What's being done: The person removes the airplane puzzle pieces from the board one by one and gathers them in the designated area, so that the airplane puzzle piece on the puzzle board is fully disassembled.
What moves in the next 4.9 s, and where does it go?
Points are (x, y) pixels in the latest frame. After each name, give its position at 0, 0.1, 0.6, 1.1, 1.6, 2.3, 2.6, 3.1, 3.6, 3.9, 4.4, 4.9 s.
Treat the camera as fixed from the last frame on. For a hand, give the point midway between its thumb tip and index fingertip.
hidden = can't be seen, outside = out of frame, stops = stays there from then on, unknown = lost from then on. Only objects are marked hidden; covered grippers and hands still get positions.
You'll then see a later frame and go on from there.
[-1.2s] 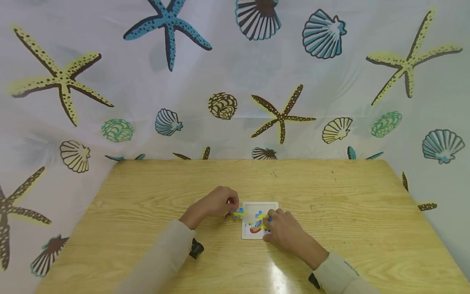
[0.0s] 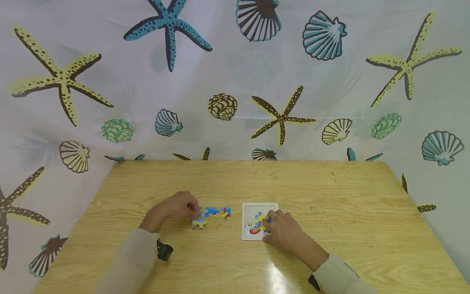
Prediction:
left hand: (188, 209) (186, 209) (185, 212) (186, 210) (193, 204) (206, 203) (212, 204) (219, 206) (233, 207) (241, 209) (245, 214) (245, 215)
right hand: (248, 221) (248, 221) (248, 221) (248, 221) (248, 221) (249, 222) (249, 228) (250, 231) stops

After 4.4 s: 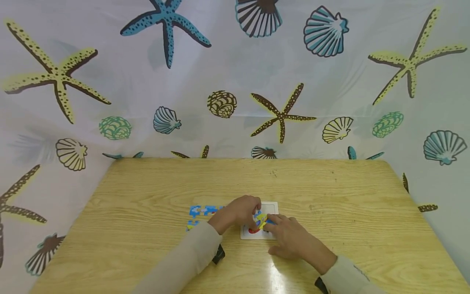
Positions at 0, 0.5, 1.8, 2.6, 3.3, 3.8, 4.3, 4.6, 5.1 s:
yellow and blue center puzzle piece: (261, 218) (261, 218) (259, 218) (258, 217) (238, 213) (224, 216) (214, 221) (209, 224) (206, 226)
left hand: (245, 213) (245, 214) (245, 202) (243, 202) (225, 199) (213, 203) (204, 206) (201, 208) (199, 210)

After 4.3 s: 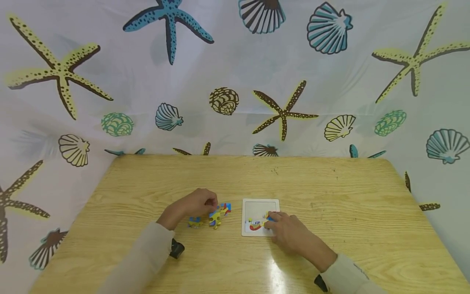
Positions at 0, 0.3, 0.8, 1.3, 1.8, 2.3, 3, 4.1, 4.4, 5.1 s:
yellow and blue center puzzle piece: (215, 218) (210, 221) stops
left hand: (205, 203) (202, 205) (201, 207) (200, 206) (200, 203) (204, 198) (218, 197) (240, 203) (247, 206) (252, 212)

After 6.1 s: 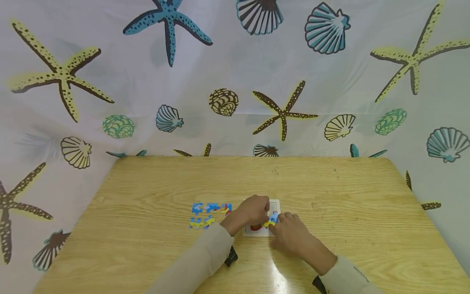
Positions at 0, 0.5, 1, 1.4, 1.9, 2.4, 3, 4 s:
blue puzzle piece with airplane tail: (273, 217) (273, 217) (273, 217) (271, 213) (260, 210) (248, 212) (234, 218) (225, 224)
left hand: (253, 209) (253, 205) (253, 205) (251, 202) (242, 200) (231, 201) (218, 206) (211, 211)

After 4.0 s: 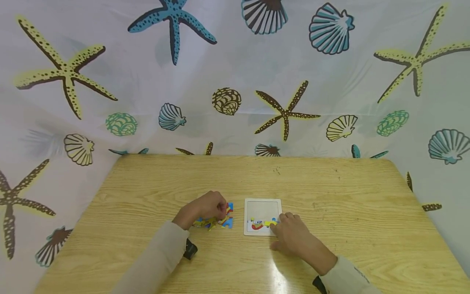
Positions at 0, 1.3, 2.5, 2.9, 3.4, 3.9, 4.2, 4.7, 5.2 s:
left hand: (213, 209) (215, 203) (240, 215) (241, 217) (240, 217) (240, 215) (241, 208) stops

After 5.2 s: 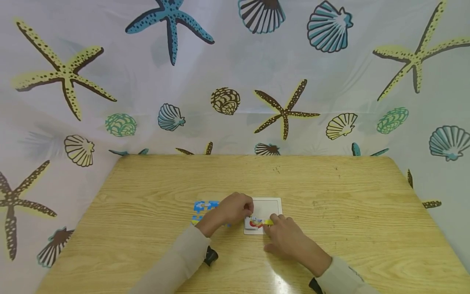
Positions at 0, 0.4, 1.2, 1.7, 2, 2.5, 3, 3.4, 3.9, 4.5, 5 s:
white and red corner puzzle piece: (251, 223) (241, 221) (212, 224) (199, 231) (195, 236) (193, 238) (192, 239) (192, 239) (192, 239) hidden hidden
left hand: (238, 207) (229, 205) (203, 208) (192, 212) (188, 217) (187, 220) (187, 215) (192, 211) (206, 206) (228, 206) (244, 213)

